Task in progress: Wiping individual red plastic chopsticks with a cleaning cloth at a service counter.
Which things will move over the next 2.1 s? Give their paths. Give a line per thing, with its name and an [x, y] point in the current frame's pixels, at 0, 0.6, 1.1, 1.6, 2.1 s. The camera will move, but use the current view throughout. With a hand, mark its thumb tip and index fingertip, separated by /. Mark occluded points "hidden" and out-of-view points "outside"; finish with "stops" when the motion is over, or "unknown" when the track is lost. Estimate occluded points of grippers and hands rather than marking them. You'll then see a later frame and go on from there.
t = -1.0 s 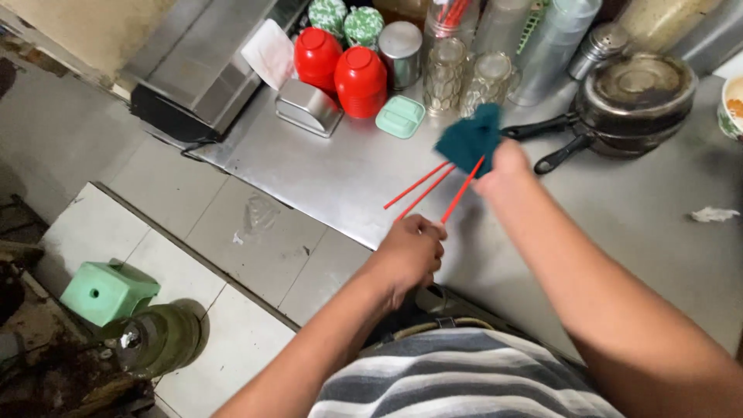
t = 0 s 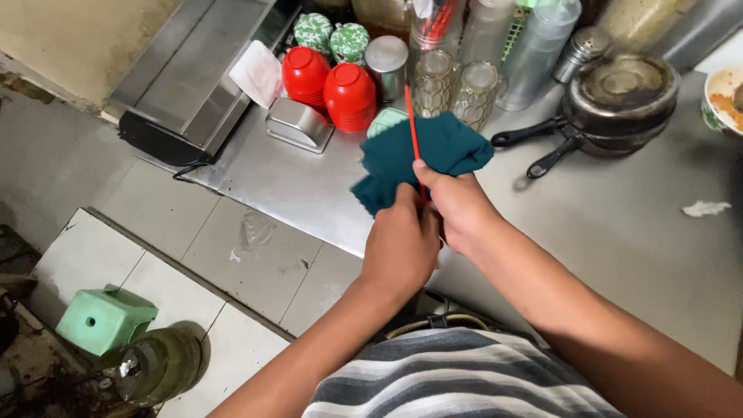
teal cleaning cloth: [420, 156] [421, 227] [445, 213] [528, 137] [413, 176]
red plastic chopstick: [414, 144] [452, 225] [434, 208] [395, 165] [440, 162]
left hand: [432, 205]/[419, 214] [391, 231]/[383, 232] [390, 224]/[373, 259] [394, 217]/[401, 228] [421, 220]/[423, 226]
right hand: [417, 162]/[415, 152] [424, 242]/[438, 229] [458, 245]/[428, 205] [496, 150]/[508, 144] [423, 184]/[451, 174]

